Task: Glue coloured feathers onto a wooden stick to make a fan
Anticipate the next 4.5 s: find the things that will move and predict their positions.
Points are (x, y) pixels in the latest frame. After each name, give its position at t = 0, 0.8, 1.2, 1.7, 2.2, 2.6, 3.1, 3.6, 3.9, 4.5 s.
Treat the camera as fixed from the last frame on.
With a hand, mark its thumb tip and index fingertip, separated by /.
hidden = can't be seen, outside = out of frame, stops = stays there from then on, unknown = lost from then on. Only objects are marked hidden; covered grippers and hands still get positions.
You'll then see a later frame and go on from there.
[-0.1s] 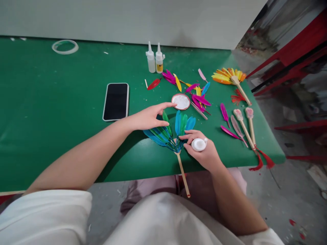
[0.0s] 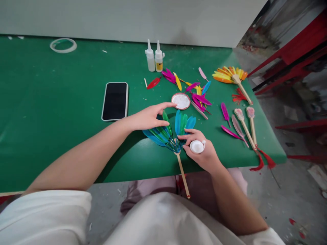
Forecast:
glue bottle with yellow label: (197, 146) (186, 162) (184, 162) (183, 162) (183, 166) (183, 164) (184, 163) (189, 166) (202, 144) (271, 150)
blue feather: hidden (163, 131) (164, 131) (166, 130) (165, 129) (166, 128) (163, 123) (162, 123) (163, 125) hidden
left hand: (170, 124)/(178, 106) (166, 125)/(161, 125) (168, 125)/(167, 125) (167, 125)/(166, 126) (167, 124)/(167, 123) (168, 123)/(168, 123) (165, 117)/(165, 117) (163, 116)/(165, 114) (166, 120)/(166, 119) (161, 148)/(205, 154)
right hand: (184, 148)/(186, 146) (179, 159)/(179, 157) (178, 159)/(177, 157) (176, 157)/(176, 156) (174, 160)/(175, 156) (174, 158)/(175, 155) (174, 159)/(175, 155) (176, 160)/(177, 157) (189, 145)/(194, 141) (252, 160)/(264, 138)

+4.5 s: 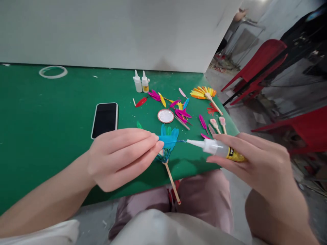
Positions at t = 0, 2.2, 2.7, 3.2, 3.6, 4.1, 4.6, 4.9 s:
glue bottle with yellow label: (220, 148) (219, 152) (236, 152) (225, 141) (218, 135) (201, 137) (177, 160) (174, 164)
blue feather: (168, 140) hidden hidden (159, 145) (146, 140) (148, 139) (151, 142) (151, 142)
right hand: (210, 157)/(216, 141) (221, 161)/(234, 156) (236, 166)/(241, 149) unknown

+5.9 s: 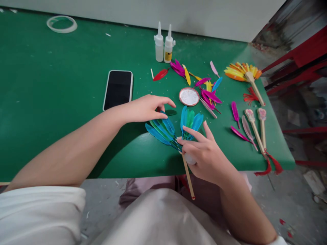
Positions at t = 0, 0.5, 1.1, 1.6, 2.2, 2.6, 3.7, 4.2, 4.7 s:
glue bottle with yellow label: (191, 157) (188, 156) (190, 155) (263, 132) (279, 118) (291, 124) (304, 130) (311, 135) (299, 135)
green feather: hidden (171, 113) (157, 111) (158, 109) (165, 107) (177, 100) (197, 129) stops
left hand: (168, 117)/(174, 108) (168, 116)/(174, 109) (151, 115)/(156, 111) (150, 109)/(156, 106) (164, 105)/(162, 107) (178, 104)/(178, 103) (197, 131)/(198, 134) stops
right hand: (194, 155)/(186, 156) (190, 153)/(182, 153) (192, 151)/(184, 151) (239, 124)/(239, 121) (244, 108)/(253, 103) (293, 105)/(276, 109) unknown

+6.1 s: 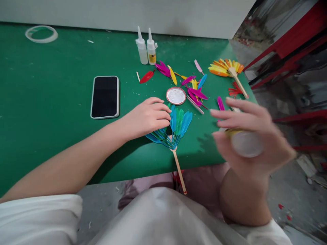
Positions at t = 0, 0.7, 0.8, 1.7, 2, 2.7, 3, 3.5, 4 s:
glue bottle with yellow label: (245, 142) (191, 157) (190, 159) (183, 161) (182, 161) (182, 162) (183, 161) (193, 156) (188, 160)
green feather: (169, 112) (166, 124) (166, 124) (166, 123) (168, 119) (162, 122) (161, 122) (164, 127) (164, 128)
left hand: (167, 122)/(168, 127) (165, 124)/(166, 126) (165, 124)/(166, 126) (166, 123)/(167, 126) (160, 114)/(169, 113) (162, 115)/(168, 106) (162, 115)/(167, 108) (165, 122)/(163, 122) (166, 123)/(163, 124)
right hand: (209, 135)/(204, 129) (186, 153)/(186, 156) (186, 155)/(185, 157) (179, 159)/(179, 159) (179, 160)/(178, 160) (177, 161)/(177, 160) (178, 160)/(179, 161) (184, 156)/(187, 157) (184, 158)/(183, 159)

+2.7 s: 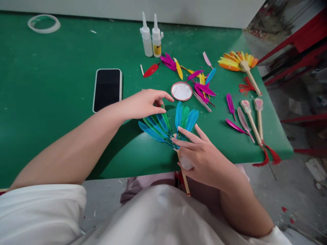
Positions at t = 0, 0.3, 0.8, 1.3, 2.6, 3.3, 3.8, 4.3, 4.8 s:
glue bottle with yellow label: (186, 162) (187, 162) (199, 157) (192, 160) (187, 162) (181, 160) (194, 158) (183, 162) (184, 162)
green feather: (166, 119) (165, 119) (168, 124) (168, 125) (165, 119) (165, 119) (166, 121) (164, 118) (165, 121)
left hand: (166, 111)/(173, 102) (166, 112)/(172, 104) (169, 120)/(167, 119) (170, 120)/(167, 121) (170, 120)/(174, 110) (170, 120)/(173, 111) (171, 119)/(174, 110) (169, 102)/(171, 100) (176, 112)/(180, 98)
right hand: (181, 161)/(181, 160) (182, 161)/(182, 161) (189, 156)/(191, 158) (188, 158)/(187, 159) (183, 161)/(183, 160) (180, 157)/(176, 156) (188, 154)/(190, 157) (182, 161)/(180, 159) (182, 162)/(178, 157)

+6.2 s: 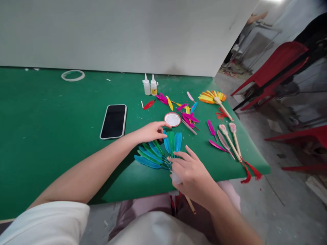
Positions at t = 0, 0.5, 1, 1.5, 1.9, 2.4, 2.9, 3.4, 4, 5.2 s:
blue and green feather fan with wooden handle: (167, 161) (168, 161) (169, 162) (170, 160) (174, 158) stops
glue bottle with yellow label: (177, 178) (207, 140) (211, 107) (231, 102) hidden hidden hidden hidden hidden (203, 140)
green feather: (157, 146) (156, 144) (158, 145) (161, 142) (164, 139) (164, 139) (164, 139) (164, 139) (164, 139) hidden
small light blue feather: (194, 108) (194, 108) (191, 111) (207, 110) (207, 119) (200, 114) stops
yellow feather: (170, 103) (170, 103) (170, 103) (170, 103) (170, 103) (169, 103) (174, 101) (204, 114) hidden (204, 119)
magenta feather: (192, 118) (192, 118) (192, 118) (192, 118) (192, 118) (192, 118) (192, 118) (192, 118) (194, 117) (172, 134)
red feather: (149, 105) (149, 105) (149, 105) (149, 105) (149, 105) (149, 105) (153, 108) (157, 108) (159, 110) (159, 110)
left hand: (168, 137)/(172, 129) (163, 133)/(165, 125) (160, 135)/(162, 132) (153, 146)/(164, 137) (160, 124)/(163, 119) (148, 116)/(152, 112) (154, 117)/(154, 111) (154, 119)/(157, 115) (158, 118)/(154, 120) (176, 137)/(175, 131)
right hand: (174, 171)/(172, 171) (199, 138)/(205, 137) (192, 114)/(192, 108) (211, 105)/(209, 107) (207, 112)/(205, 110) (170, 109)/(173, 105) (179, 105)/(181, 103) (209, 117)/(211, 115) (196, 120)/(197, 118) (191, 142)/(191, 138)

